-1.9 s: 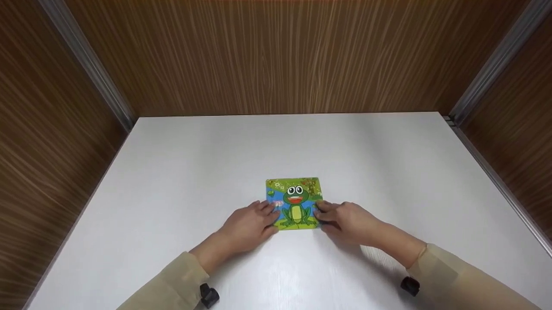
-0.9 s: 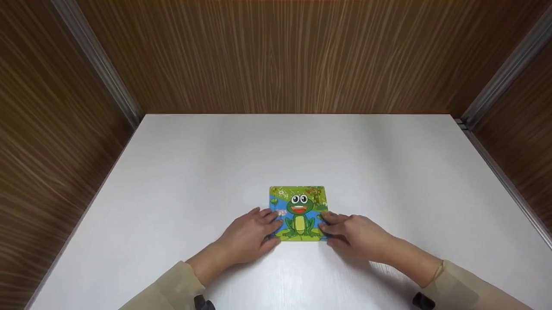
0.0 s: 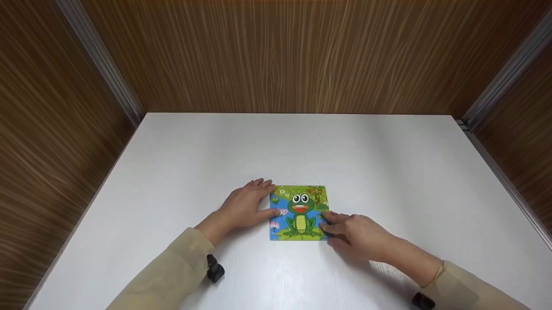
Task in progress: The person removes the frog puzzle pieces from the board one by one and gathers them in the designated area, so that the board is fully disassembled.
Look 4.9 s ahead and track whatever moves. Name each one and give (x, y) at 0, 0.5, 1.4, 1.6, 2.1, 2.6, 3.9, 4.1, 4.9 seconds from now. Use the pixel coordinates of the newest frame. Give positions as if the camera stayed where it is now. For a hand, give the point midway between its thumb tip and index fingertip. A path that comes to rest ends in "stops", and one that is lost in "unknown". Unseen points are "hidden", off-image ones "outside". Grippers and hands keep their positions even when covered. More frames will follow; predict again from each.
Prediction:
right hand: (329, 230) (329, 224) (294, 182) (290, 184) (287, 192) stops

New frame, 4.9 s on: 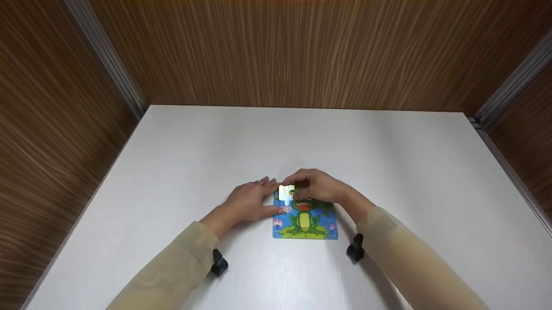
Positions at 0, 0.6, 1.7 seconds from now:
green and blue corner puzzle piece: (286, 193) (289, 191) (302, 174)
right hand: (292, 189) (291, 192) (308, 173)

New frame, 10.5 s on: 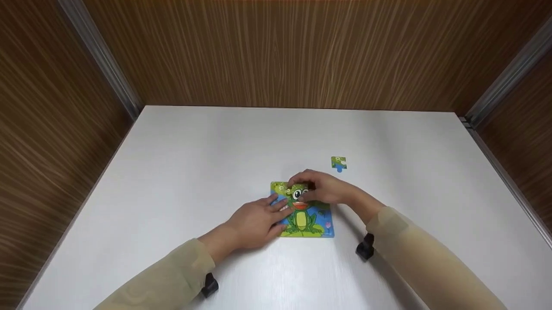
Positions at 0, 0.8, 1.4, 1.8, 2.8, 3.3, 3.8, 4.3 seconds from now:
puzzle piece with frog eyes: (299, 192) (300, 193) (301, 194) (301, 194) (313, 179) (345, 158) (365, 156) (366, 159)
right hand: (298, 190) (298, 191) (303, 189) (308, 194) (321, 176) (354, 157) (374, 155) (375, 158)

